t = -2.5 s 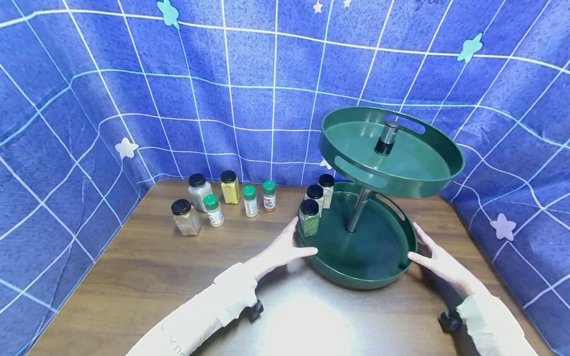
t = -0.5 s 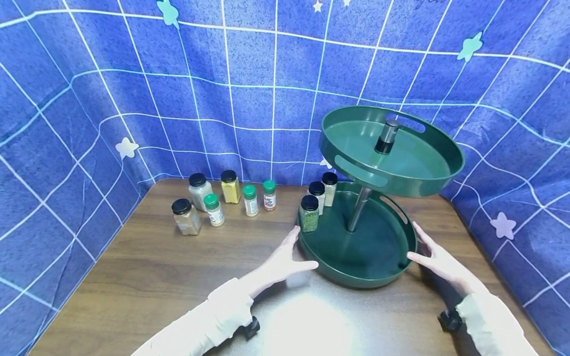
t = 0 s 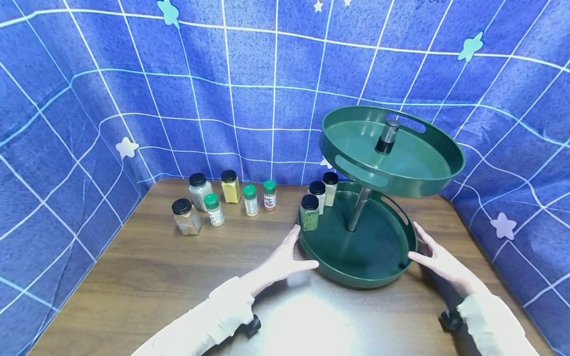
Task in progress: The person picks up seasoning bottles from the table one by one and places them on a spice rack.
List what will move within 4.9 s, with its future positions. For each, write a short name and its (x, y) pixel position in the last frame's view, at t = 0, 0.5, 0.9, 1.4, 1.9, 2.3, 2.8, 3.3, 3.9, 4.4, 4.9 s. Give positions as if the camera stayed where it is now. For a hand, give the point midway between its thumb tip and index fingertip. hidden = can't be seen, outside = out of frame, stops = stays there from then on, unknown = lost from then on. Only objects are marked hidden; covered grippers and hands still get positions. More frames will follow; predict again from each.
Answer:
left hand: (301, 243) (301, 238) (300, 233) (300, 226) (300, 220) (300, 217) (300, 216) (294, 208) (278, 188) (257, 179) (244, 180)

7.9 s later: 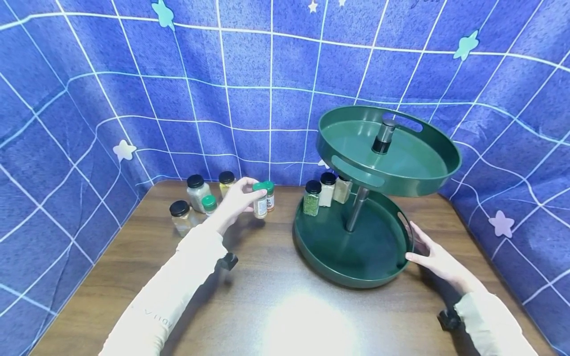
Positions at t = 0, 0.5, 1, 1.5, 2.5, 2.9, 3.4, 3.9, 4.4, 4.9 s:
green-capped bottle of pale seasoning: (260, 201) (270, 195) (286, 192) (298, 194) (304, 206) stops
left hand: (257, 189) (267, 181) (283, 178) (296, 182) (304, 195) (302, 197) (302, 199) (299, 192) (283, 178) (263, 172)

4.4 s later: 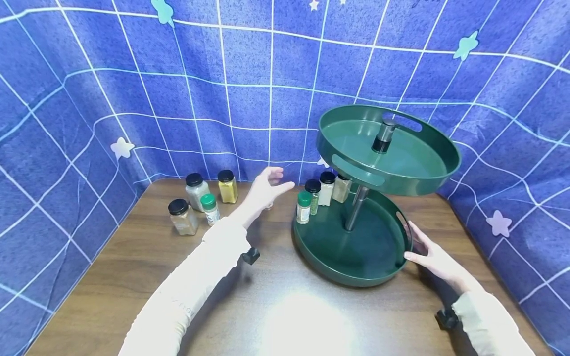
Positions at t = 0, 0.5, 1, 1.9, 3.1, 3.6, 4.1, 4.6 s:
left hand: (282, 177) (262, 171) (257, 178) (261, 184) (261, 186) (260, 185) (262, 184) (268, 182)

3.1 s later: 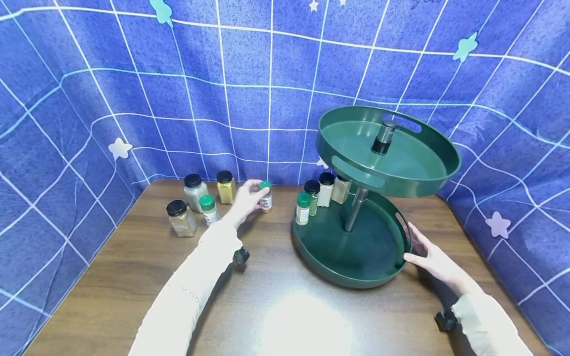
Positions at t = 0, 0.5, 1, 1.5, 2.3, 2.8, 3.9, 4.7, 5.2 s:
green-capped bottle of reddish seasoning: (265, 197) (263, 197) (266, 197) (271, 196) (292, 202) (302, 211) (303, 221) stops
left hand: (260, 187) (259, 186) (262, 185) (267, 183) (288, 190) (298, 199) (299, 210) (297, 212) (295, 209)

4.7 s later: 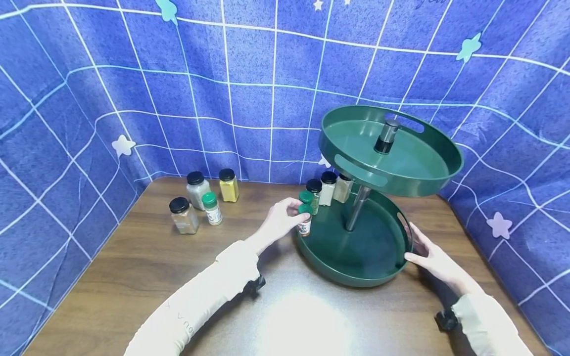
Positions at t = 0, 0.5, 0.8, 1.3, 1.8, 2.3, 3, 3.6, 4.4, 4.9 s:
left hand: (299, 211) (297, 208) (292, 204) (275, 191) (253, 188) (225, 190) (188, 202) (171, 205) (170, 207) (177, 208)

